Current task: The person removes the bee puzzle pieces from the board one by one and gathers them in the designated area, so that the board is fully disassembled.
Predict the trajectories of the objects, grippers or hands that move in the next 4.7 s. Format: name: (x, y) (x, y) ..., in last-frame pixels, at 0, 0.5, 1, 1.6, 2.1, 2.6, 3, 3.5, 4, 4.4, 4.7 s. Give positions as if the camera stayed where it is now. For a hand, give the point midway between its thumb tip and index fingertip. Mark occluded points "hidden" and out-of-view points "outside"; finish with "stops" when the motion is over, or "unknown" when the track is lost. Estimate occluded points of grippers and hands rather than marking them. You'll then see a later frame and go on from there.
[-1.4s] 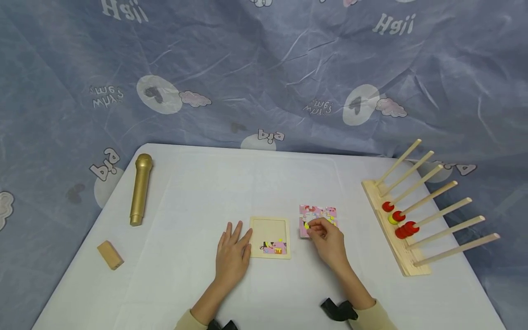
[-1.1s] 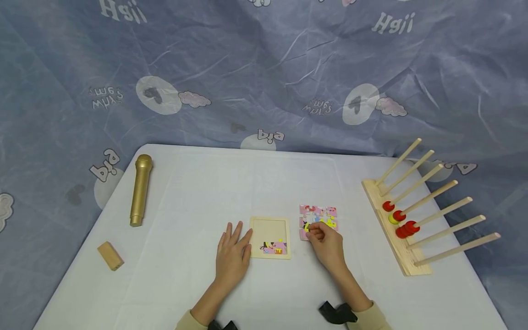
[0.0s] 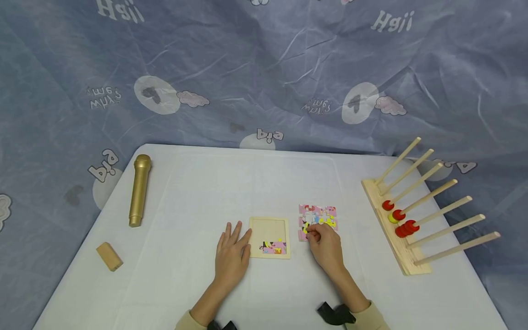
pink puzzle piece with bee stripes: (267, 247) (267, 247) (267, 247) (268, 246) (268, 247) (268, 247) (279, 240) (319, 232) (318, 235) stops
right hand: (314, 235) (315, 234) (286, 240) (275, 247) (277, 248) (277, 247) (291, 237) (330, 229) (330, 233) stops

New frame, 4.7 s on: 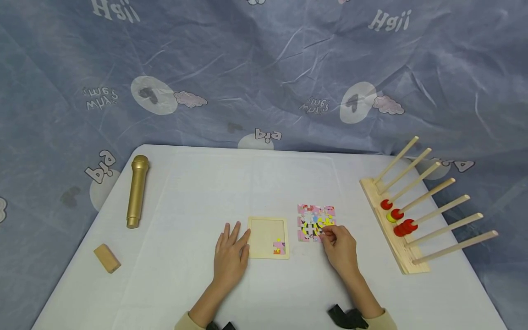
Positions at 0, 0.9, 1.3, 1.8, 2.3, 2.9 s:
right hand: (329, 234) (318, 234) (288, 245) (286, 246) (287, 249) unknown

